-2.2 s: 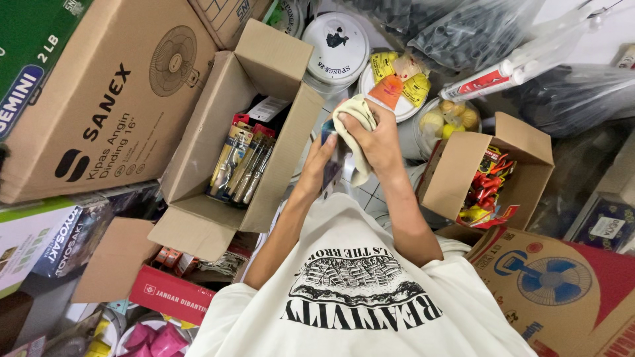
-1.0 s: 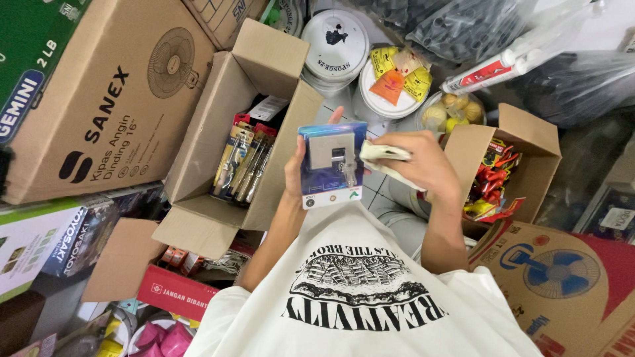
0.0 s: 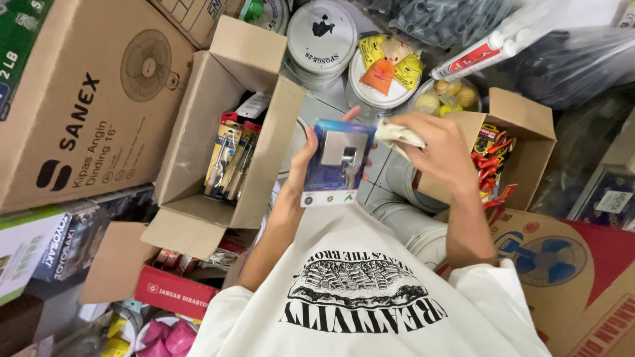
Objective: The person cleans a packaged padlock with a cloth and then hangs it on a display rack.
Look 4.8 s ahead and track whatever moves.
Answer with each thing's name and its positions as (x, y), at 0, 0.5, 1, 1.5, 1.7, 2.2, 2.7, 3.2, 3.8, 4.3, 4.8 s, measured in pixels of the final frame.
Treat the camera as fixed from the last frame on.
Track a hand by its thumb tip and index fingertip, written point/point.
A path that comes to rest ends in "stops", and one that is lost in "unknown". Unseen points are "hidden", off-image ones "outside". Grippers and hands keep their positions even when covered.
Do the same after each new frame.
padlock in blue blister pack: (337, 162) (353, 139) (388, 124) (441, 96) (459, 96) (443, 99) (543, 62) (561, 76) outside outside hidden
cream cleaning cloth: (399, 135) (369, 152) (405, 143) (499, 108) (546, 88) (507, 102) (513, 112) (543, 145) outside outside outside
left hand: (305, 128)/(357, 110) (312, 116)/(350, 81) (355, 102)/(380, 68) (435, 40)/(471, 37) (492, 40)/(511, 55) (491, 59)/(488, 96) (532, 30)/(534, 40) (609, 10)/(601, 26) outside outside unknown
right hand: (396, 142)/(392, 120) (363, 155)/(370, 139) (401, 146)/(402, 127) (491, 114)/(503, 93) (540, 86)/(565, 62) (483, 92)/(489, 79) (581, 81)/(572, 73) (600, 136)/(574, 124) outside outside unknown

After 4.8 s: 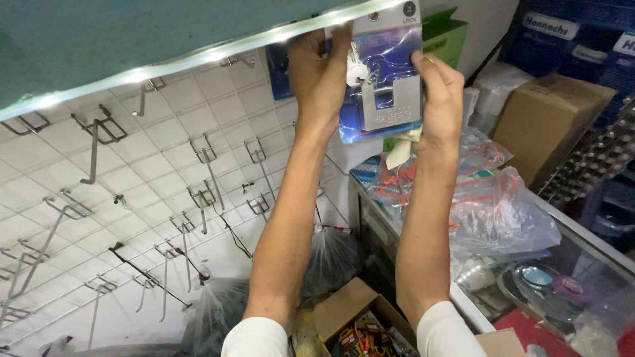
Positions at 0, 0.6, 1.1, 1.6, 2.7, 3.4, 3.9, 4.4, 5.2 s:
padlock in blue blister pack: (379, 71) (362, 45) (328, 37) (317, 48) (314, 48) (307, 69) (307, 69) hidden hidden
cream cleaning cloth: (402, 149) (388, 119) (356, 89) (344, 88) (348, 73) (359, 69) (296, 210) outside outside
left hand: (347, 26)/(352, 44) outside/(342, 19) (302, 6)/(304, 18) (298, 41)/(271, 34) (297, 51)/(274, 41) (315, 103)/(284, 83) (271, 247)/(264, 227) outside outside
right hand: (420, 57)/(404, 65) (398, 31)/(384, 39) (347, 28)/(342, 45) (336, 29)/(331, 36) (337, 32)/(332, 27) (353, 56)/(351, 40) (290, 198)/(288, 185) outside outside

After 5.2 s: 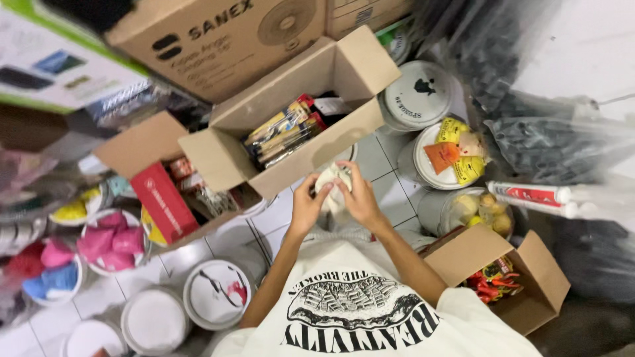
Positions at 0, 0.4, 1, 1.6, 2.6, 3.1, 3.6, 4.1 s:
cream cleaning cloth: (332, 186) (320, 179) (343, 116) (358, 91) (357, 91) (350, 105) (338, 162) (396, 221)
padlock in blue blister pack: (330, 105) (330, 105) (330, 105) (333, 102) (332, 106) (325, 88) (343, 144) (395, 195)
left hand: (331, 186)/(329, 180) (310, 177)/(308, 176) (294, 104)/(302, 108) (326, 111)/(332, 97) (317, 102)/(326, 98) (313, 74)/(320, 71) (336, 130)/(345, 125) (377, 212)/(385, 190)
right hand: (339, 180)/(340, 162) (335, 179)/(341, 148) (339, 115)/(344, 110) (353, 94)/(362, 88) (352, 94)/(360, 89) (343, 114)/(349, 104) (323, 169)/(331, 159) (403, 211)/(400, 206)

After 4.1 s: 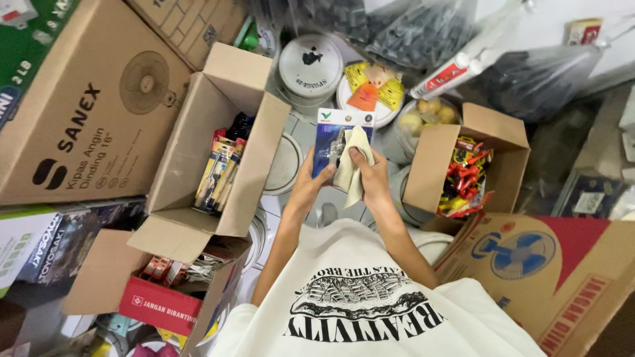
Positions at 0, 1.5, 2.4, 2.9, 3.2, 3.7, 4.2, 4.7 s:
cream cleaning cloth: (354, 164) (365, 160) (386, 128) (378, 155) (374, 158) (365, 137) (391, 131) (372, 138)
padlock in blue blister pack: (340, 145) (332, 115) (346, 140) (343, 132) (347, 133) (347, 129) (342, 140) (342, 143)
left hand: (333, 167)/(329, 146) (326, 126)/(322, 107) (324, 138)/(333, 124) (330, 141)/(335, 133) (329, 138)/(338, 134) (336, 142)/(339, 135) (338, 151)/(339, 141) (335, 155)/(338, 145)
right hand: (354, 152)/(349, 149) (359, 160)/(371, 148) (372, 126)/(392, 117) (375, 144)/(394, 137) (368, 156)/(383, 148) (359, 140)/(371, 130) (383, 132)/(398, 126) (366, 138)/(380, 126)

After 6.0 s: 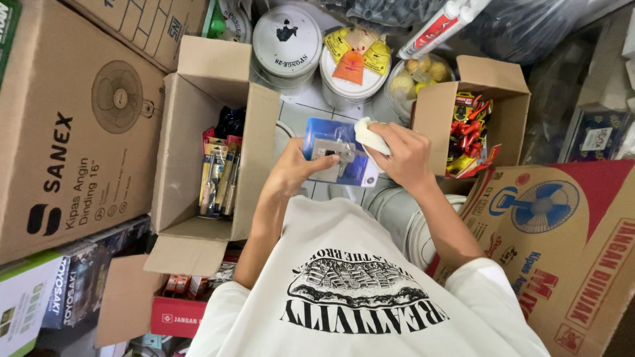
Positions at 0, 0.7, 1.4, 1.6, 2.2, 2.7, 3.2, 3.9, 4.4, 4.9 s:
cream cleaning cloth: (371, 137) (376, 146) (372, 150) (375, 149) (380, 146) (387, 140) (377, 149) (369, 129) (370, 150) (368, 156)
padlock in blue blister pack: (340, 153) (331, 141) (326, 153) (327, 158) (333, 158) (338, 156) (333, 157) (335, 167) (325, 166) (324, 175)
left hand: (337, 161)/(337, 149) (287, 130)/(308, 120) (326, 152)/(325, 134) (328, 156)/(328, 140) (338, 161)/(336, 145) (344, 160)/(343, 145) (339, 160)/(337, 143) (344, 169)/(343, 158) (332, 165)/(332, 153) (329, 184)/(330, 171)
right hand: (365, 143)/(372, 128) (366, 140)/(384, 126) (360, 144)/(371, 120) (361, 143)/(363, 117) (369, 145)/(364, 115) (377, 141)/(372, 106) (371, 127)/(367, 124) (363, 135)/(370, 121) (372, 157)/(365, 142) (362, 165)/(356, 149)

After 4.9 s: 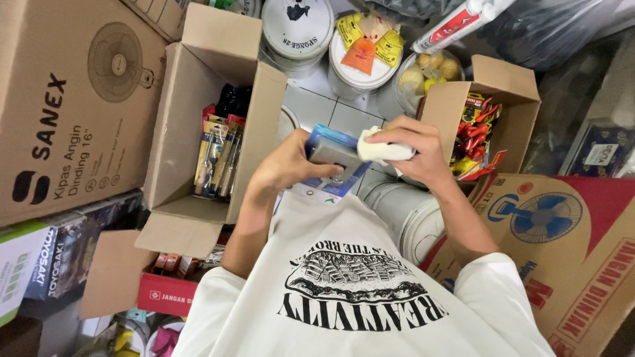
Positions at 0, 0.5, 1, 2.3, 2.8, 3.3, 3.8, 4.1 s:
cream cleaning cloth: (381, 149) (344, 138) (370, 154) (331, 146) (351, 165) (345, 177) (409, 134) (369, 138)
padlock in blue blister pack: (332, 165) (339, 172) (334, 169) (335, 136) (322, 141) (320, 141) (336, 164) (341, 175)
left hand: (338, 174)/(339, 161) (344, 175)/(345, 163) (341, 177)/(342, 165) (290, 122)/(345, 108) (296, 124)/(336, 108) (306, 135)/(329, 112) (334, 159)/(334, 144) (350, 171)/(346, 161)
right hand: (374, 158)/(370, 140) (353, 149)/(334, 133) (377, 161)/(363, 149) (325, 157)/(327, 131) (346, 171)/(349, 148) (346, 185)/(342, 164) (393, 132)/(384, 121) (351, 153)/(346, 139)

